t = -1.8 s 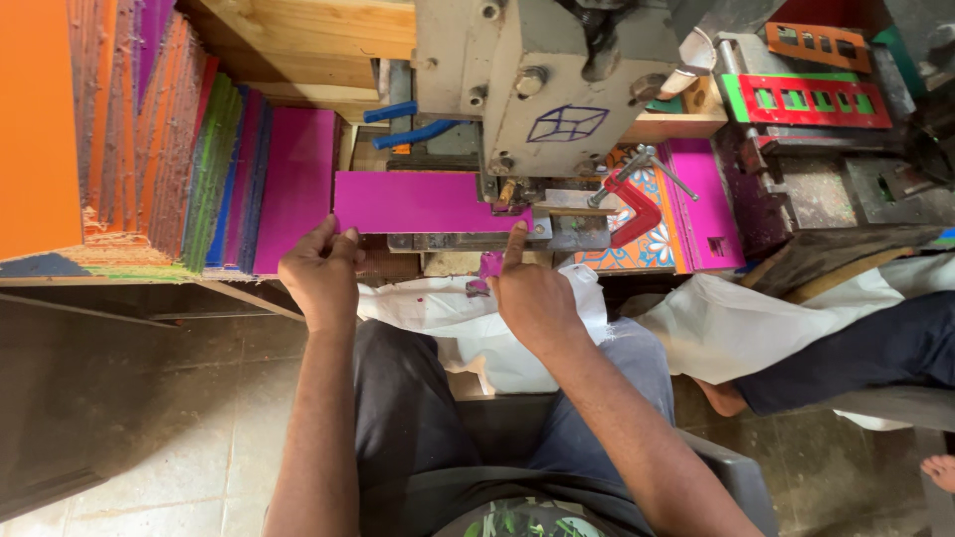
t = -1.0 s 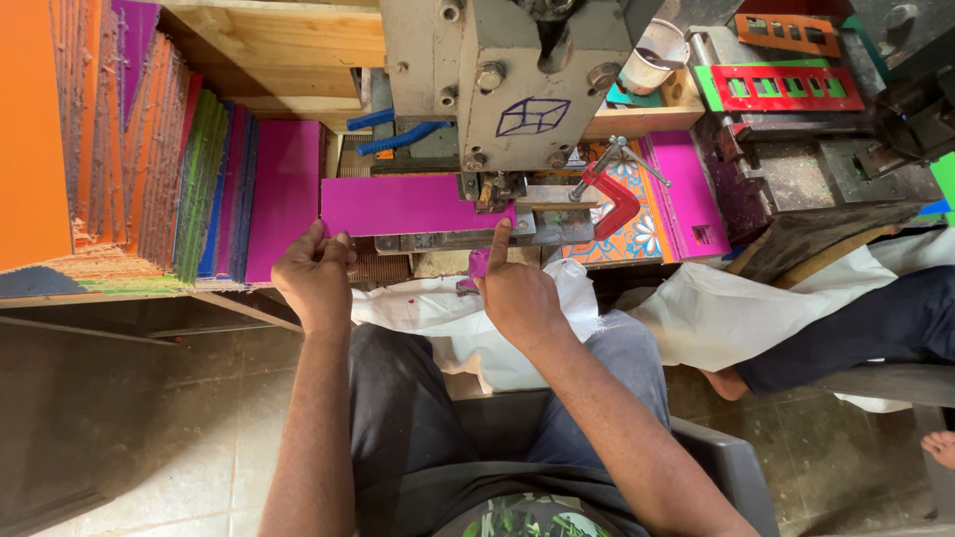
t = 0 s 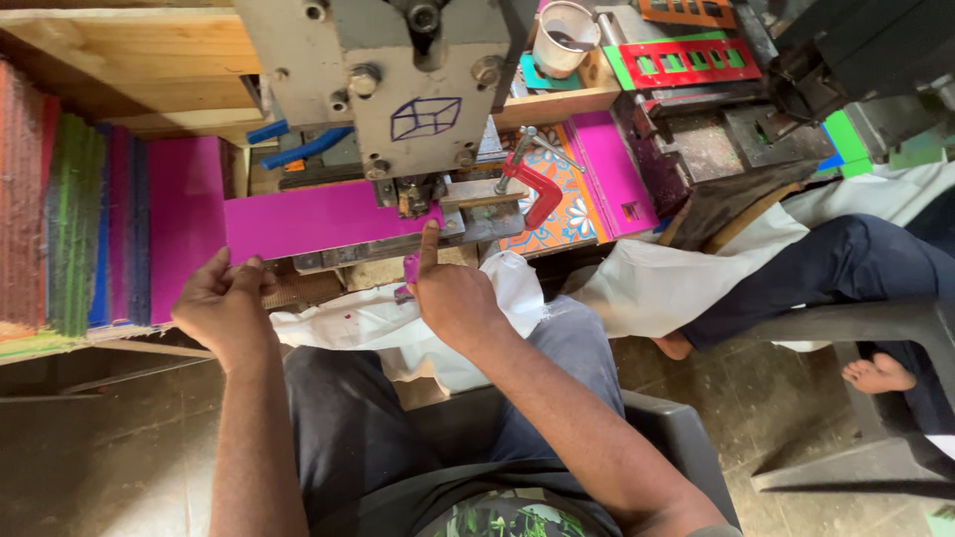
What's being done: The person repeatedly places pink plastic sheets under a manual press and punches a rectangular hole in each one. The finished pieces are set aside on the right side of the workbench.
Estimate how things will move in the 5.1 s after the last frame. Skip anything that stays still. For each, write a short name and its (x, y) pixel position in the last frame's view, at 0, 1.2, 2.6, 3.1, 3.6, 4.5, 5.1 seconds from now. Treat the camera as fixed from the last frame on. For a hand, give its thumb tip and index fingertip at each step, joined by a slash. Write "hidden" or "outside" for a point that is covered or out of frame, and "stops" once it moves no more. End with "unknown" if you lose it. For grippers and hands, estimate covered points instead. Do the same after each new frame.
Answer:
pink plastic sheet: (331, 219) (302, 266) (595, 163) (615, 174) stops
pink plastic sheet: (187, 221) (187, 221) (184, 237) (197, 369) (249, 267) (271, 225) (274, 233)
left hand: (253, 259)/(231, 244) (211, 292)/(216, 293) (200, 341)/(189, 298) (102, 475)/(117, 430) (201, 320)/(216, 312) (218, 249)/(228, 254) (218, 250)/(235, 249)
right hand: (412, 289)/(438, 224) (412, 329)/(424, 266) (593, 204)/(618, 203) (417, 363)/(419, 284) (337, 273)/(311, 242) (369, 292)/(378, 237) (383, 321)/(383, 319)

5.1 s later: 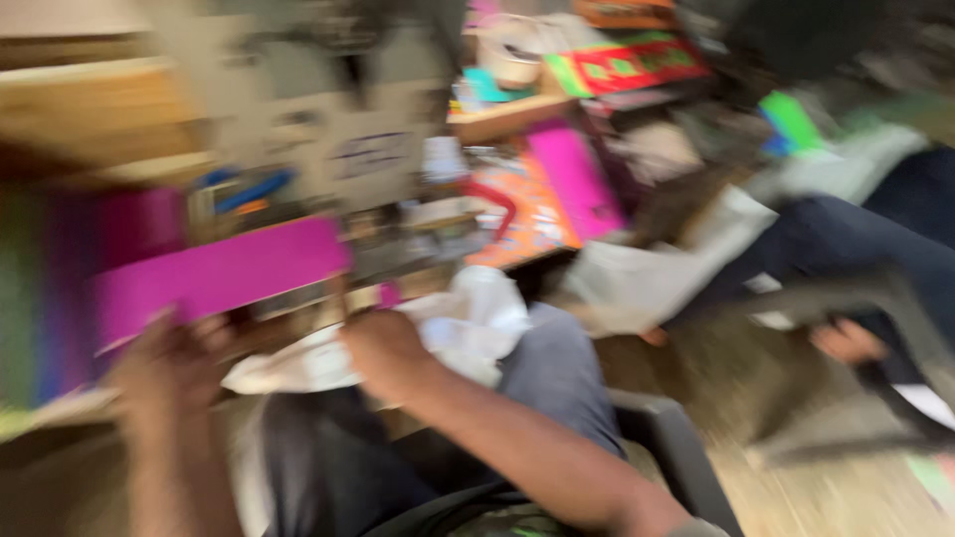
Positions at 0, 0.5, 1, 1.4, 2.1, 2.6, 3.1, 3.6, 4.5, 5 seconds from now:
pink plastic sheet: (224, 279) (296, 274) (240, 280) (213, 281) (287, 262) stops
right hand: (350, 354)/(350, 351) (280, 354)/(279, 314) (295, 398)/(290, 387) (325, 343)/(333, 277) (384, 322)/(396, 258) (382, 324)/(395, 257) (382, 321)/(397, 257) (390, 322)/(397, 257) (377, 329)/(398, 254) (375, 331)/(398, 255)

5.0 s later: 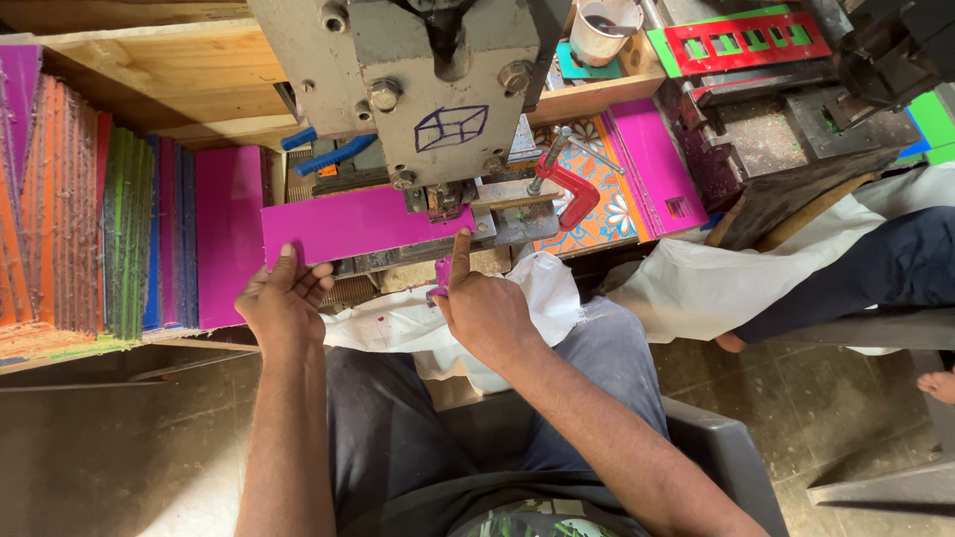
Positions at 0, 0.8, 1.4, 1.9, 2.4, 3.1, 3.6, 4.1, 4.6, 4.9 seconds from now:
pink plastic sheet: (367, 222) (417, 345) (688, 228) (649, 154) (655, 178) stops
pink plastic sheet: (230, 231) (230, 231) (240, 232) (212, 290) (266, 431) (303, 244) (316, 242) (363, 230) stops
left hand: (287, 247)/(300, 251) (323, 362)/(330, 355) (275, 336)/(251, 309) (188, 384)/(180, 361) (153, 442)/(103, 411) (217, 277)/(223, 281) (230, 258)/(235, 262) (274, 240)/(282, 246) stops
right hand: (438, 303)/(471, 231) (495, 391)/(501, 312) (679, 291)/(712, 270) (630, 204)/(663, 185) (379, 410)/(353, 350) (395, 308)/(395, 245) (407, 303)/(412, 244) (453, 308)/(457, 233) (449, 314)/(457, 237) (446, 314)/(458, 237)

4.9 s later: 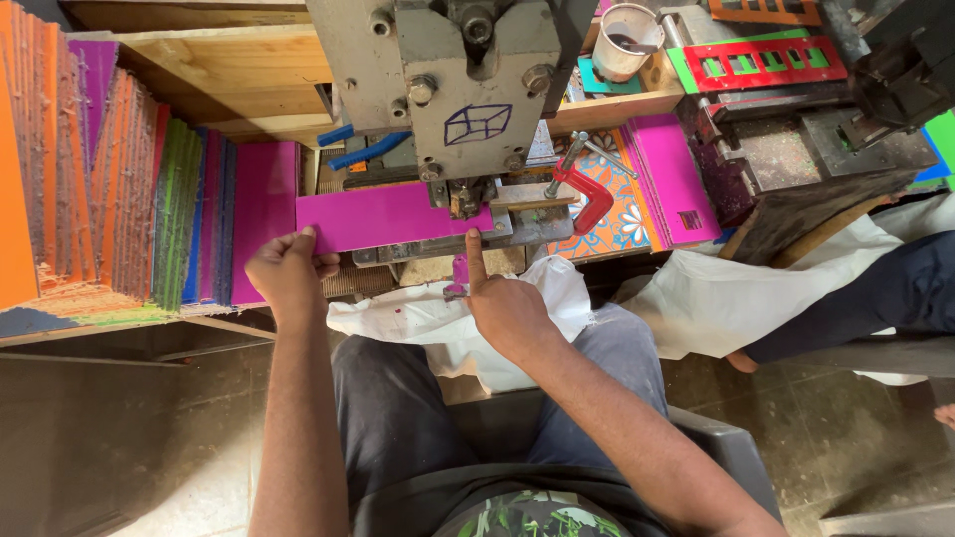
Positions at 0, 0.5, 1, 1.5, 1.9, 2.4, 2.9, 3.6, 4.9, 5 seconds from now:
pink plastic sheet: (392, 216) (391, 216) (391, 216) (384, 234) (351, 334) (633, 305) (672, 176) stops
pink plastic sheet: (266, 203) (266, 203) (266, 203) (266, 203) (266, 203) (266, 203) (283, 224) (272, 363) (387, 212) (389, 215)
left hand: (309, 227)/(316, 232) (323, 241)/(332, 249) (325, 236)/(337, 246) (313, 252)/(320, 257) (271, 361)/(279, 357) (321, 331)/(268, 274) (284, 312)/(277, 294) (200, 414)/(202, 396) (306, 221)/(316, 232) (309, 220)/(320, 231)
right hand: (467, 305)/(483, 231) (464, 305)/(483, 230) (463, 306)/(481, 230) (463, 319)/(477, 249) (461, 382)/(482, 275) (671, 388)/(706, 318) (656, 236)/(694, 214) (368, 332)/(337, 296) (467, 294)/(480, 224) (470, 293)/(482, 223)

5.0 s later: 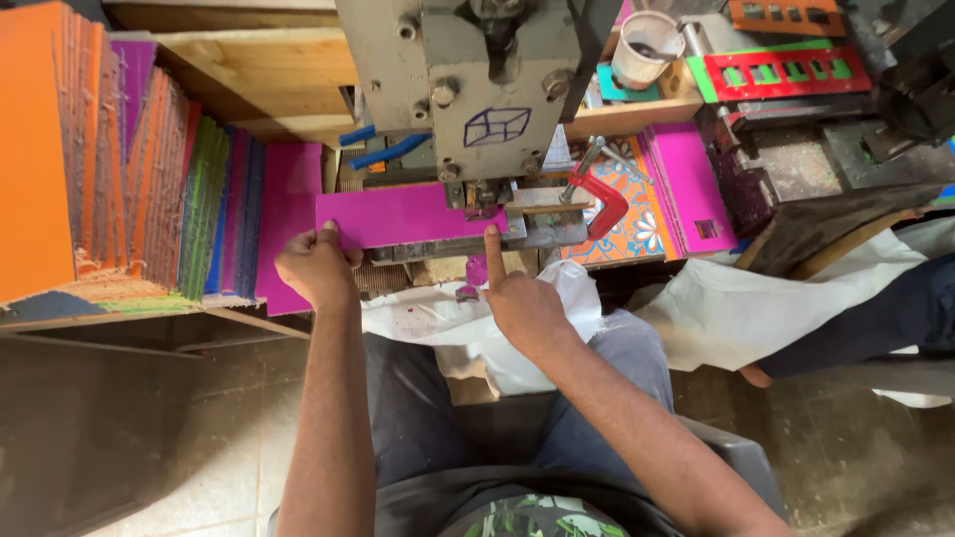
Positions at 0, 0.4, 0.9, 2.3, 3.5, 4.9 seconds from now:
pink plastic sheet: (409, 215) (410, 214) (409, 215) (413, 215) (682, 356) (681, 188)
pink plastic sheet: (288, 212) (288, 212) (288, 212) (288, 212) (288, 212) (292, 303)
white plastic sack: (470, 328) (470, 328) (470, 328) (470, 328) (494, 321) (446, 331)
left hand: (329, 217)/(340, 228) (332, 219)/(340, 229) (330, 220)/(339, 228) (342, 227)/(351, 236) (473, 343)/(475, 319) (254, 372)/(275, 330)
right hand: (485, 295)/(500, 226) (485, 300)/(503, 232) (484, 299)/(501, 233) (509, 285)/(509, 230) (715, 426)/(726, 354) (557, 308)/(584, 254)

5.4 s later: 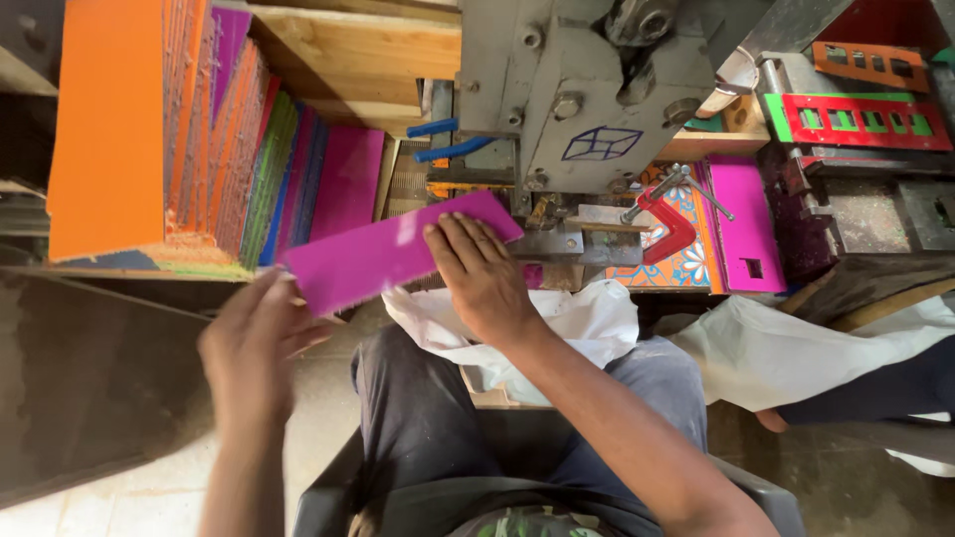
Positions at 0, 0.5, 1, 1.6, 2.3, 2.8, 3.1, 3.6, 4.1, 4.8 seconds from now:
pink plastic sheet: (395, 254) (418, 210) (419, 210) (420, 209) (422, 211) (422, 210) (420, 210) (469, 212) stops
left hand: (293, 290)/(287, 268) (343, 209)/(343, 217) (343, 212)/(345, 217) (345, 236)/(329, 213) (347, 234)/(328, 232) (345, 234)/(328, 231) (344, 235)/(327, 233) (401, 234)/(378, 238) stops
right hand: (450, 265)/(433, 230) (477, 273)/(488, 236) (481, 290)/(500, 239) (478, 293)/(502, 238) (483, 294)/(508, 238) (482, 297)/(507, 238) (483, 297)/(505, 238) (520, 297)/(554, 241) stops

